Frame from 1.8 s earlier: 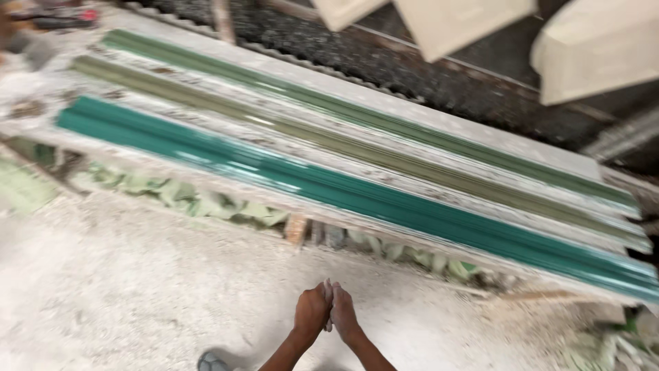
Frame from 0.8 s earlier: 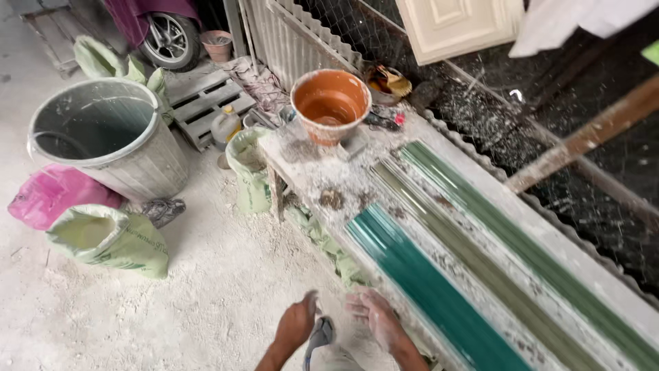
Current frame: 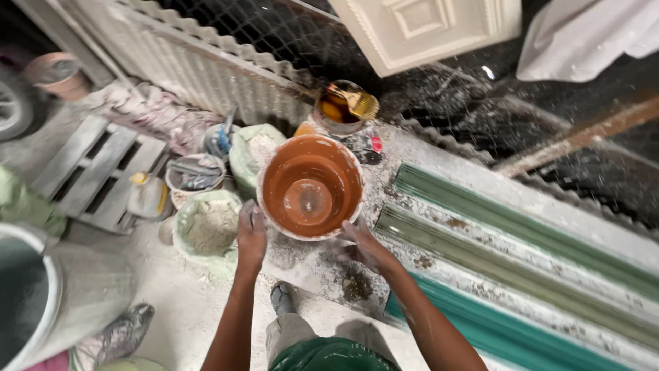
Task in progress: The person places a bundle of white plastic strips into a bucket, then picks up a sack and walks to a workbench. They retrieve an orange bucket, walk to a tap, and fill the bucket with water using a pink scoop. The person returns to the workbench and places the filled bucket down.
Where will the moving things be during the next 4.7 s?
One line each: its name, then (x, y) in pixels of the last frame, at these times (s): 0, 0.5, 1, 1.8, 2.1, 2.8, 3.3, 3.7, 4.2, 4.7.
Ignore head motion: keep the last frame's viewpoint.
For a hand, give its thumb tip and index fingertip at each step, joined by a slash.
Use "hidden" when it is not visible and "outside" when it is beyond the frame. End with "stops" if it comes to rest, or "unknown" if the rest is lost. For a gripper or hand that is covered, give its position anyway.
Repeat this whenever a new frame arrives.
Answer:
orange bucket: (310, 189) (356, 230) outside outside outside outside outside outside outside outside
left hand: (256, 209)/(253, 201) (287, 221)/(277, 229) outside outside outside outside outside outside outside outside
right hand: (346, 224)/(357, 220) (383, 296)/(384, 275) outside outside outside outside outside outside outside outside

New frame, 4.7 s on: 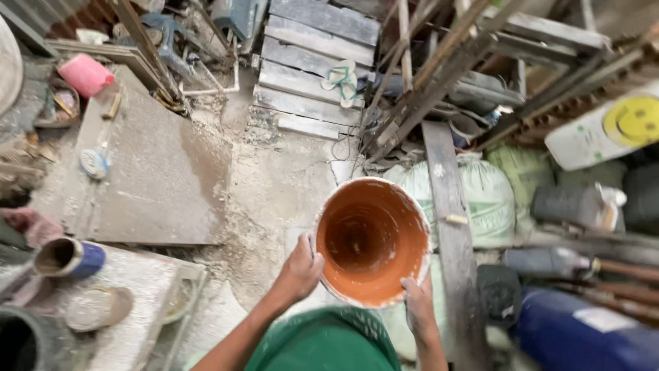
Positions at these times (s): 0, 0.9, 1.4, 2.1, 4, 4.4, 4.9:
orange bucket: (372, 242) outside outside (269, 8) (227, 93) stops
pink plastic scoop: (85, 75) (85, 75) (85, 75) (85, 75) hidden (204, 112) (196, 94)
left hand: (321, 252)/(312, 236) (314, 38)/(301, 35) outside/(260, 1) (313, 37)/(317, 47) unknown
right hand: (403, 277)/(411, 251) (388, 30)/(382, 20) outside (256, 1)/(243, 14) (205, 69)/(201, 70) (200, 70)/(198, 72) (192, 85)/(180, 82)

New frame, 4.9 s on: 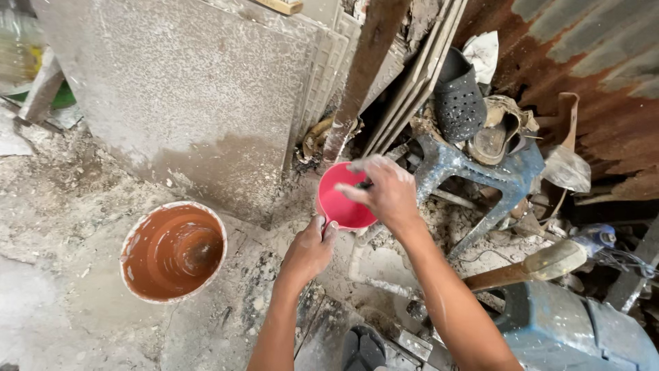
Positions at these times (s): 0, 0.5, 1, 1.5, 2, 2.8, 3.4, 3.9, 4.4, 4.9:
pink plastic scoop: (346, 197) (335, 193) (332, 190) (333, 190) (331, 189) (330, 189) (335, 194) (338, 195) (338, 197) (332, 196)
left hand: (333, 223)/(327, 228) (322, 219)/(315, 225) (320, 213)/(317, 223) (319, 213)/(316, 224) (317, 215)/(316, 228) (316, 212)/(312, 216) (321, 222)/(318, 232) (326, 219)/(323, 233) (324, 219)/(323, 232) (317, 218)/(318, 232)
right hand: (341, 190)/(355, 170) (338, 173)/(351, 165) (367, 177)/(364, 164) (381, 182)/(366, 167) stops

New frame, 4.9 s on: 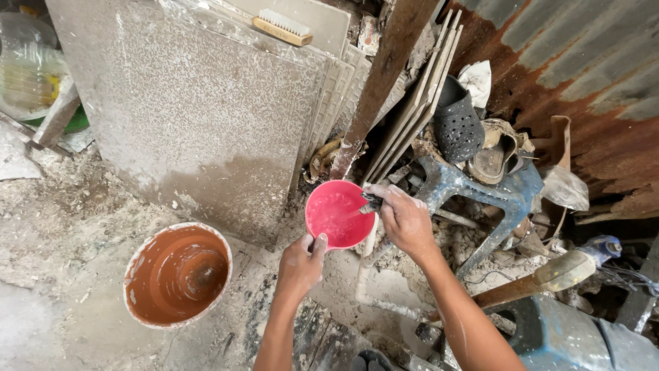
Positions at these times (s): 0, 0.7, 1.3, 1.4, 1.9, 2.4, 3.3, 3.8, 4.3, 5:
dark tap handle: (373, 199) (376, 199) (376, 200) (375, 200) (373, 200) (373, 199) (378, 211) (378, 206) (378, 215) (380, 207)
right hand: (389, 201)/(371, 187) (380, 203)/(367, 189) (380, 203)/(368, 188) (379, 204)/(369, 188) (383, 207)/(372, 189) (384, 206)/(374, 189) (393, 208)/(379, 204) (375, 208)/(380, 199) (384, 212)/(380, 207) (380, 210)/(381, 206)

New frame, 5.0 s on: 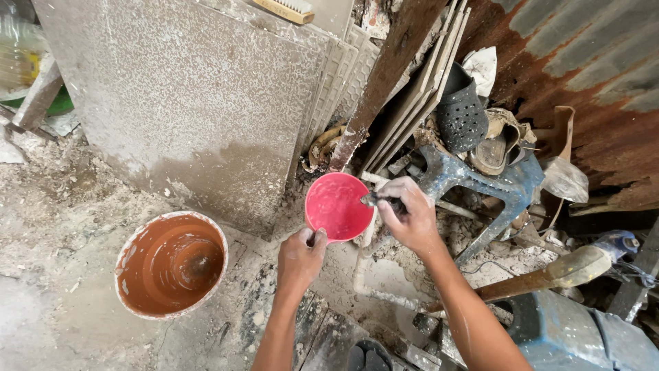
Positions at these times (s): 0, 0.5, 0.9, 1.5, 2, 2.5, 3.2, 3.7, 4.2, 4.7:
pink plastic scoop: (339, 207) (341, 208) (341, 208) (339, 208) (342, 207) (343, 207) (344, 210) (324, 215) (234, 228) (191, 261)
left hand: (321, 233)/(321, 251) (323, 233)/(321, 252) (323, 234)/(323, 251) (321, 235)/(324, 252) (324, 234)/(327, 248) (325, 235)/(327, 248) (324, 238)/(326, 252) (304, 244)/(300, 256) (227, 265)/(235, 277) (205, 281)/(205, 297)
right hand: (380, 201)/(382, 196) (376, 191)/(385, 192) (386, 188)/(383, 182) (394, 193)/(379, 179) (393, 195)/(378, 180) (395, 195)/(379, 181) (398, 203)/(381, 208) (418, 203)/(403, 208) (296, 256)/(291, 263) (241, 267)/(236, 266)

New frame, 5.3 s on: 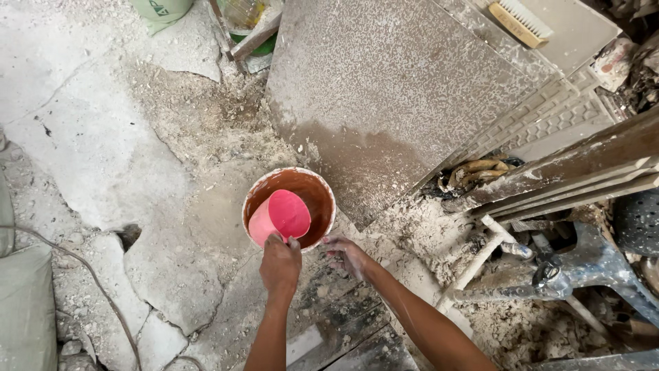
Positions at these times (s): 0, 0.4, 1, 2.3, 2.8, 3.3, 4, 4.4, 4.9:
pink plastic scoop: (280, 217) (264, 214) (270, 198) (458, 240) (449, 236) (441, 233) stops
dark tap handle: (546, 272) (546, 272) (546, 272) (519, 248) (511, 247) stops
left hand: (292, 238)/(281, 242) (287, 241)/(277, 242) (293, 233)/(282, 230) (437, 268)/(424, 265) (426, 263)/(417, 264) (419, 258)/(411, 264) stops
right hand: (328, 247)/(324, 241) (332, 244)/(326, 241) (378, 253)/(370, 246) (503, 231)/(511, 220) (495, 233)/(501, 224) stops

